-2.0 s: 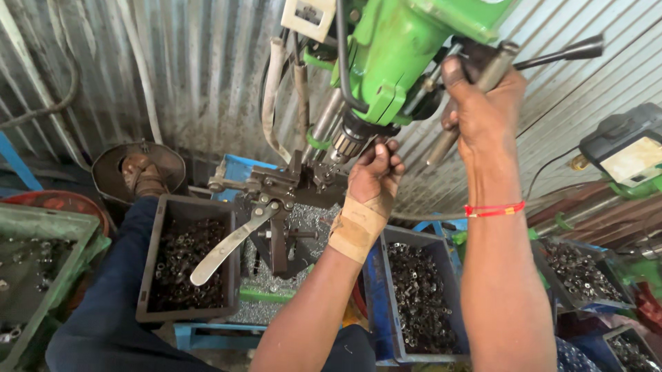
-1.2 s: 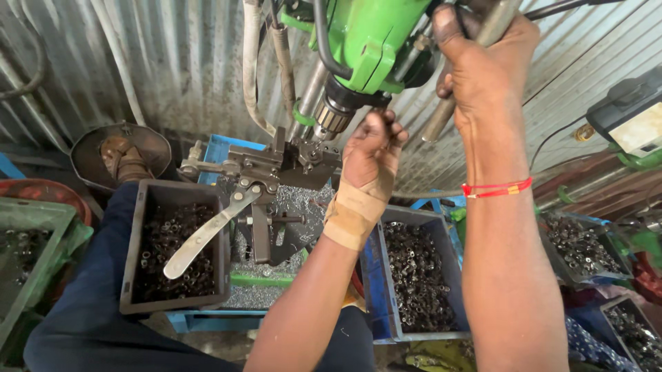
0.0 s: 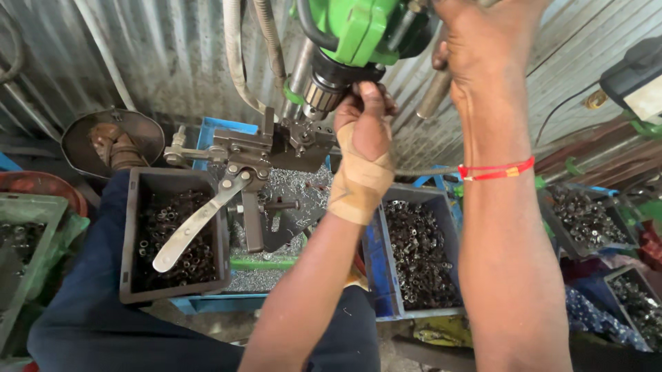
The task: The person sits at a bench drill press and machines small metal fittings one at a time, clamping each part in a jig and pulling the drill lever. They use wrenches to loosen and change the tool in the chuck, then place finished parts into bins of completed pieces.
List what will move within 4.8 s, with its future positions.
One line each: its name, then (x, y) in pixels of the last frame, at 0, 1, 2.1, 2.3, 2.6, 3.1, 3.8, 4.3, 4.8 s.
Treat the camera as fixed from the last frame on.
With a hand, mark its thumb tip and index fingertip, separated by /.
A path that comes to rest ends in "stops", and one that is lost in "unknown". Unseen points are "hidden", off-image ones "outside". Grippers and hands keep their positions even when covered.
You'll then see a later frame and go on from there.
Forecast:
short steel pipe: (455, 54) (356, 138) (352, 119) (351, 117) (350, 116) (349, 116) (346, 132) (351, 122) (378, 204)
small steel key wrench: (362, 95) (351, 93) (351, 92) (348, 92) (346, 93) (346, 93) (347, 96) (347, 94) hidden
left hand: (368, 79)/(381, 91) (378, 18)/(379, 10) (364, 23)/(359, 24) (371, 27)/(361, 29) (370, 23)/(366, 18) (351, 3)/(358, 7) (333, 13)/(349, 8) (303, 10)/outside (336, 185)/(356, 155)
right hand: outside (345, 95)/(345, 89) (344, 87)/(349, 81) (340, 88)/(338, 81) (338, 92)/(336, 82) (338, 91)/(332, 82) (343, 94)/(333, 85) (343, 90)/(334, 82) (384, 177)/(373, 180)

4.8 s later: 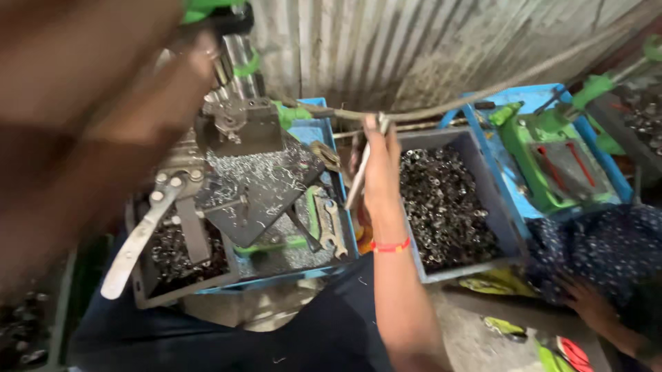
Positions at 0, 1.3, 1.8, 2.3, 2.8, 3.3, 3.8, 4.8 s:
silver jig clamp lever: (139, 240) (124, 222) (123, 237) (123, 237) (136, 222) (149, 222) (146, 222) (130, 178)
small metal fitting: hidden hidden hidden hidden hidden hidden (243, 153) (233, 111)
left hand: (213, 180)/(215, 136) (142, 219)/(112, 191) unknown
right hand: (364, 130)/(355, 136) outside outside outside (296, 182)/(288, 163) (250, 193)/(241, 178) (278, 149)/(278, 148) outside

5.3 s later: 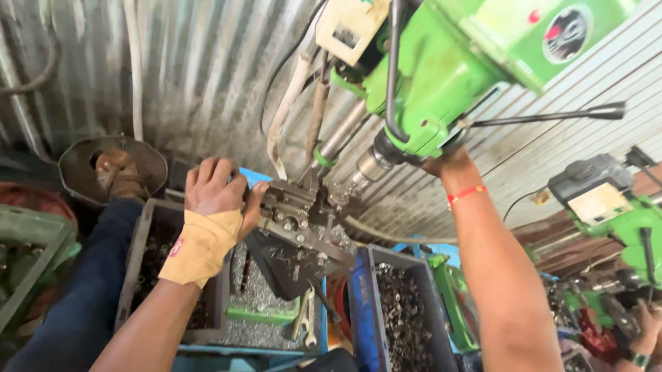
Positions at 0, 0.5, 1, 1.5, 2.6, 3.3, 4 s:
black drill feed handle: (528, 118) (517, 134) (500, 159) (499, 164) (494, 177) (486, 124) (486, 124)
silver jig clamp lever: (248, 215) (246, 218) (243, 218) (243, 218) (244, 219) (249, 256) (248, 254)
steel drill chuck: (370, 167) (375, 176) (380, 186) (399, 189) (442, 197) (365, 173) (365, 173)
small metal fitting: (337, 196) hidden hidden hidden hidden (344, 227) (345, 216)
left hand: (262, 189)/(244, 188) (261, 192)/(242, 189) (254, 189)/(237, 187) (252, 188)/(236, 184) (249, 189)/(235, 185) (248, 262)/(236, 250) (248, 269)/(234, 263)

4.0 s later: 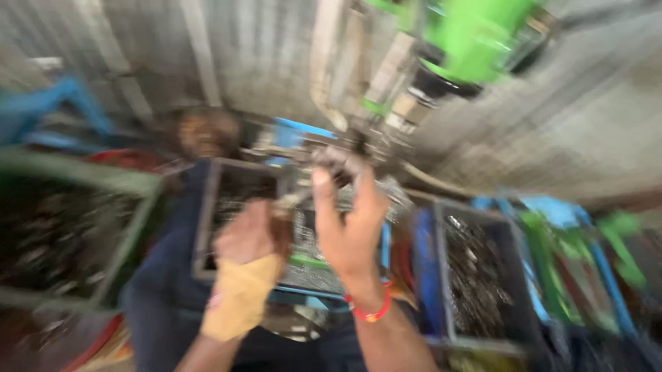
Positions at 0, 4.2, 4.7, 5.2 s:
handful of small metal fittings: hidden (447, 274) (495, 260) (361, 188)
right hand: (326, 172)/(333, 157) (448, 288)/(447, 258) (488, 260)/(493, 247) (351, 193)/(365, 175)

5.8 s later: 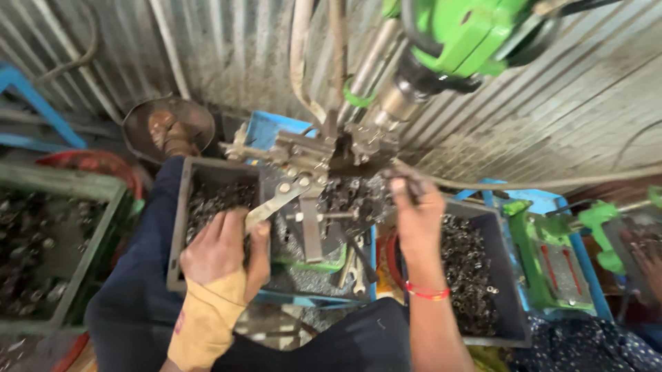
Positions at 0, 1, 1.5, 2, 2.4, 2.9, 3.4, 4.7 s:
black drill feed handle: hidden hidden outside outside (636, 55) (637, 73) (631, 80) outside
silver jig clamp lever: (254, 217) (234, 224) (245, 171) (245, 168) (246, 168) (244, 168) (241, 166) (250, 215)
steel drill chuck: (395, 105) (395, 105) (395, 105) (393, 115) (420, 132) (434, 134) (428, 132) (397, 103)
small metal fitting: (395, 176) (366, 175) (365, 145) (365, 145) hidden hidden hidden (367, 177)
left hand: (256, 226)/(244, 216) (301, 264)/(303, 243) (249, 139)/(245, 134) (258, 137)/(243, 135) (261, 135)/(245, 131) (262, 136)/(245, 132) (260, 137)/(244, 136) (259, 227)/(248, 224)
right hand: (394, 182)/(397, 167) (367, 178)/(363, 172) (468, 120)/(444, 124) outside outside outside outside (364, 179)/(359, 171)

